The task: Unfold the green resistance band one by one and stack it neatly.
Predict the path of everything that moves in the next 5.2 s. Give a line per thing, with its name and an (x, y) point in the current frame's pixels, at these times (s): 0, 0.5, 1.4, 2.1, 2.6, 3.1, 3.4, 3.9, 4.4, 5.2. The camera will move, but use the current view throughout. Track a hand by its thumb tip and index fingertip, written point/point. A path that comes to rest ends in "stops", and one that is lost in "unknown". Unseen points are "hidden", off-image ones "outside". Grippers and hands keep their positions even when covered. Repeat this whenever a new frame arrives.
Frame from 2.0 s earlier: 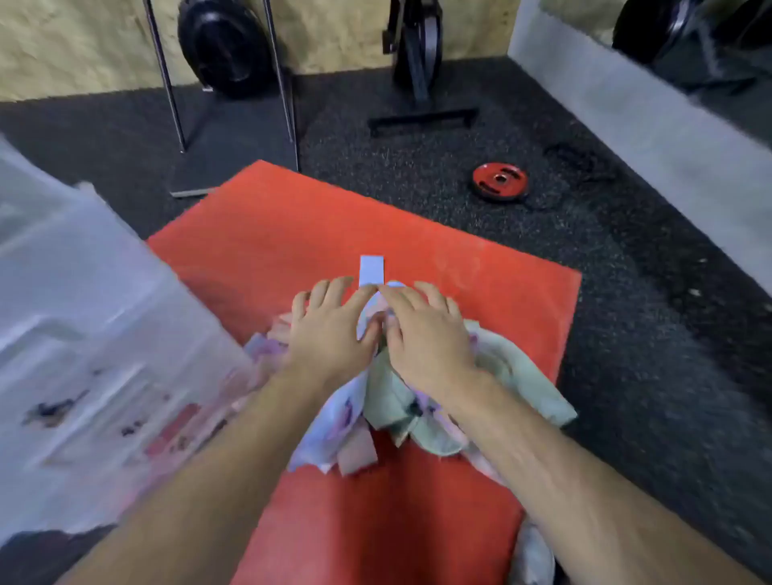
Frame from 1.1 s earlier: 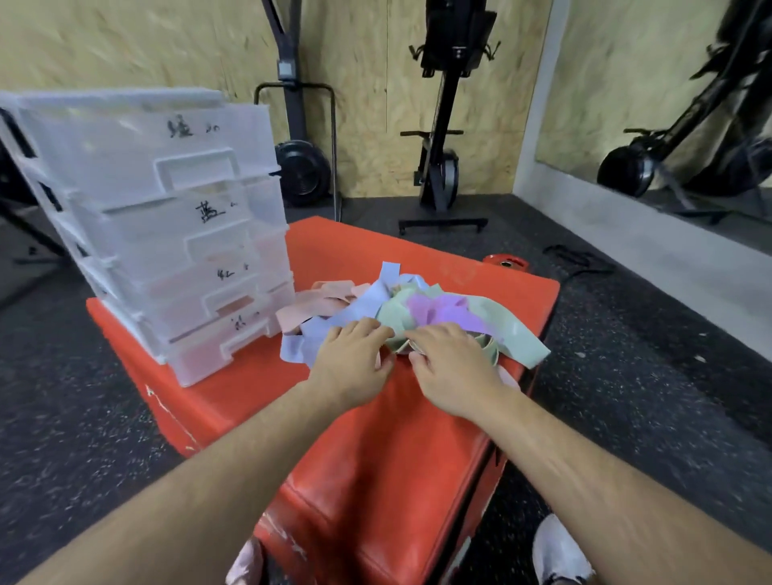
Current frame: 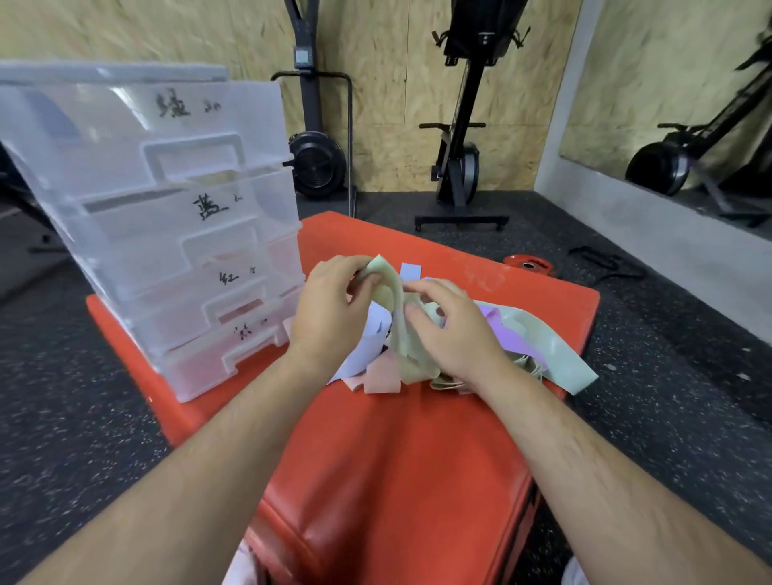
green resistance band: (402, 323) (403, 335) (388, 372) (351, 401) (331, 377) (357, 394) (364, 418) (373, 439) stops
green resistance band: hidden hidden hidden (480, 415) (480, 415) (480, 415) (480, 415) (480, 415) (474, 419) (422, 367)
left hand: (369, 274)/(380, 276) (386, 301)/(384, 273) (377, 299)/(381, 311) (308, 353)/(319, 325) (281, 333)/(279, 333) (253, 359)/(238, 367) (271, 407)/(253, 408) (284, 435)/(274, 434) (382, 398)/(381, 394) (388, 339)/(385, 344)
right hand: (410, 308)/(399, 291) (394, 298)/(403, 318) (401, 326)/(398, 325) (318, 362)/(312, 350) (318, 400)/(334, 395) (434, 419)/(448, 412) (470, 420)/(471, 400) (468, 435)/(467, 436) (480, 396)/(468, 383) (435, 365)/(442, 361)

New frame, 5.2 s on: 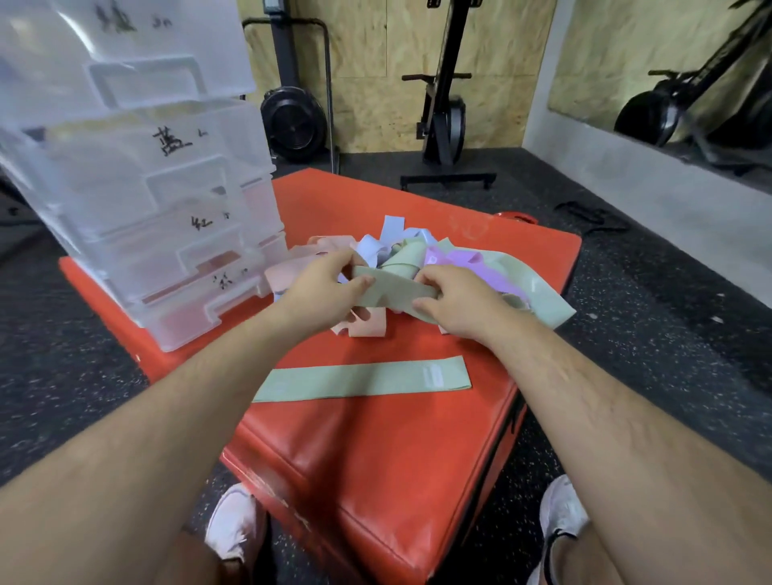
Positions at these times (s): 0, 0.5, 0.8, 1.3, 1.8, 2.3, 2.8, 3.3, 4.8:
green resistance band: (398, 292) (353, 303) (334, 319) (340, 351) (354, 372) (358, 377) (363, 379) (373, 378) (373, 378)
green resistance band: hidden hidden hidden hidden hidden (486, 307) (486, 307) (482, 309) (350, 305)
left hand: (368, 276)/(365, 282) (310, 290)/(308, 287) (280, 313)/(289, 282) (240, 344)/(243, 319) (255, 381)/(258, 361) (260, 383)/(264, 359) (268, 370)/(273, 369) (448, 334)/(451, 334) (288, 293)/(282, 297)
right hand: (416, 303)/(423, 299) (366, 321)/(385, 305) (343, 316)/(349, 297) (424, 346)/(421, 347) (448, 342)/(455, 341) (448, 356)/(449, 352) (446, 362)/(449, 360) (515, 343)/(496, 331) (414, 317)/(417, 311)

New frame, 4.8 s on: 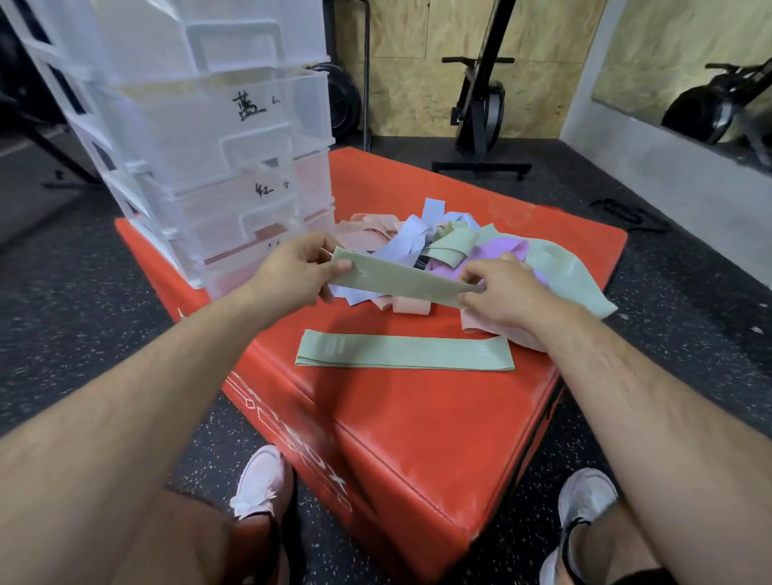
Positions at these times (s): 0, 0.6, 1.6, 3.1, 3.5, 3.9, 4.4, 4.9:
green resistance band: (402, 280) (400, 274) (406, 354) (422, 348) stops
green resistance band: (451, 246) (451, 246) (451, 246) (451, 225) (468, 216) (490, 248) (451, 278) (405, 260)
left hand: (346, 263)/(340, 266) (309, 258)/(307, 259) (318, 340)/(304, 331) (428, 268)/(417, 253) (455, 248)/(437, 222) (465, 219)/(467, 229) (422, 250)/(425, 222) (366, 205)/(363, 210)
right hand: (461, 297)/(464, 291) (490, 282)/(496, 289) (497, 345)/(501, 342) (463, 240)/(466, 215) (500, 205)/(490, 169) (487, 221)/(483, 190) (445, 242)/(437, 209) (408, 270)/(420, 273)

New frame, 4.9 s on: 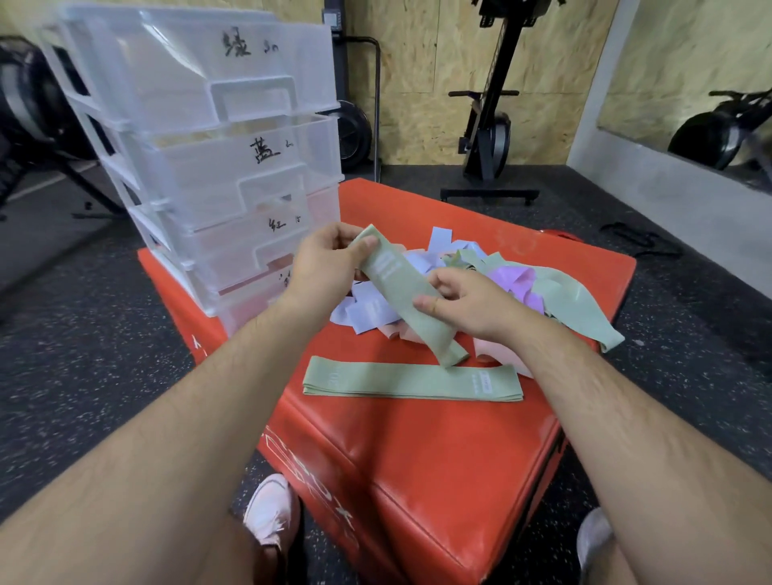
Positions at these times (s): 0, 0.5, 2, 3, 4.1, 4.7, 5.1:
green resistance band: (408, 293) (388, 295) (411, 382) stops
green resistance band: (573, 302) (573, 302) (573, 302) (569, 297) (443, 283) (379, 294) (377, 278)
left hand: (372, 239)/(369, 244) (301, 247)/(299, 253) (336, 356)/(333, 352) (563, 331)/(563, 318) (428, 273)/(434, 264) (357, 285)/(357, 279) (330, 282)/(326, 276)
right hand: (413, 301)/(424, 304) (463, 323)/(464, 323) (498, 347)/(495, 352) (602, 335)/(598, 336) (469, 279)/(451, 264) (389, 301)/(403, 298) (421, 288)/(426, 285)

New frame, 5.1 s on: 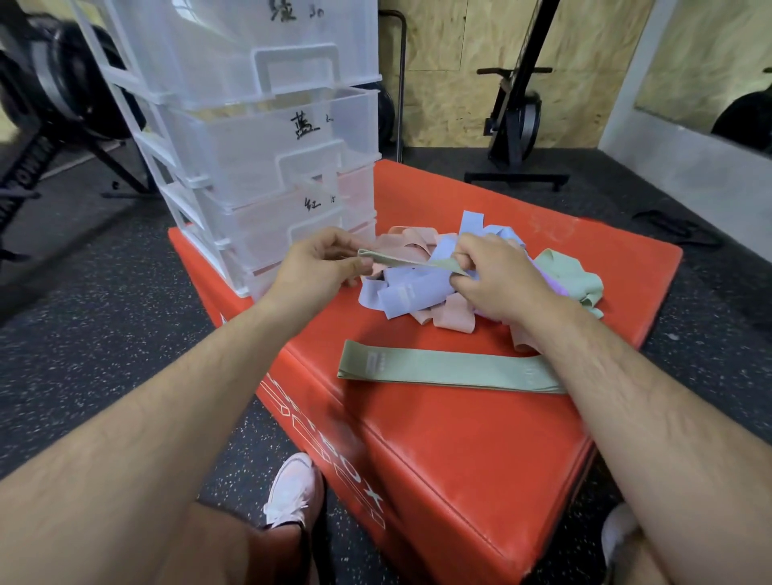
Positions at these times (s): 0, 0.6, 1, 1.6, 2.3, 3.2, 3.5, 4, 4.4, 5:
green resistance band: (416, 262) (442, 285) (460, 312) (446, 359) (450, 368) stops
green resistance band: (569, 277) (569, 277) (569, 277) (569, 277) (569, 277) (555, 259) (563, 246) (560, 230) (521, 230) (459, 239)
left hand: (370, 265)/(365, 258) (362, 275)/(363, 259) (361, 301)/(362, 284) (357, 358)/(360, 347) (367, 337)/(371, 338) (545, 294)/(547, 280) (525, 287)/(534, 276) (551, 229)/(528, 184) (497, 207)/(494, 219) (436, 222)/(435, 215)
right hand: (461, 273)/(468, 270) (473, 296)/(481, 285) (517, 331)/(555, 330) (552, 367)/(552, 354) (528, 348)/(534, 355) (575, 302)/(566, 302) (610, 261)/(593, 239) (601, 205)/(585, 176) (540, 235)/(547, 193) (464, 236)/(474, 220)

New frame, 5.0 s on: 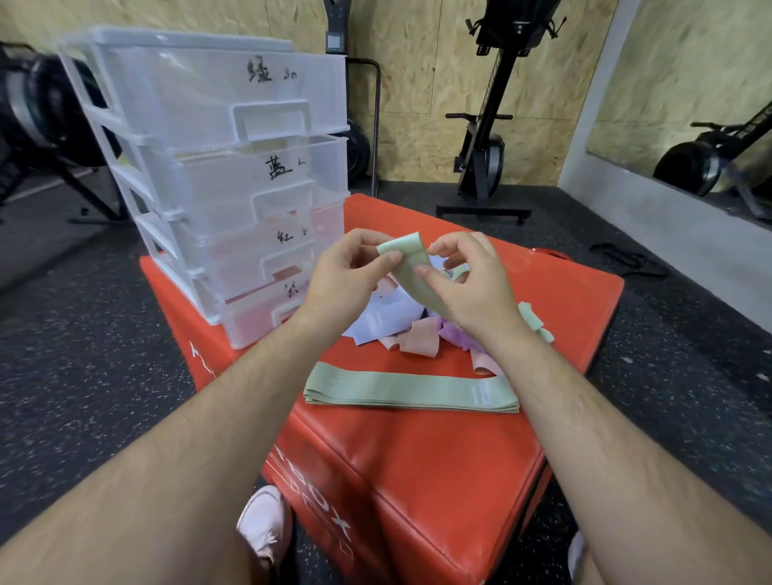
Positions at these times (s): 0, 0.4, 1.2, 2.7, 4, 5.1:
green resistance band: (416, 271) (418, 296) (433, 296) (391, 321) (416, 308) (422, 355)
left hand: (396, 256)/(395, 249) (398, 264)/(388, 260) (416, 249)/(401, 277) (378, 271)/(382, 248) (312, 287)/(306, 276) (326, 333)/(319, 322)
right hand: (421, 268)/(429, 255) (416, 271)/(428, 263) (457, 251)/(453, 245) (385, 288)/(385, 282) (503, 342)/(497, 319) (513, 342)/(506, 344)

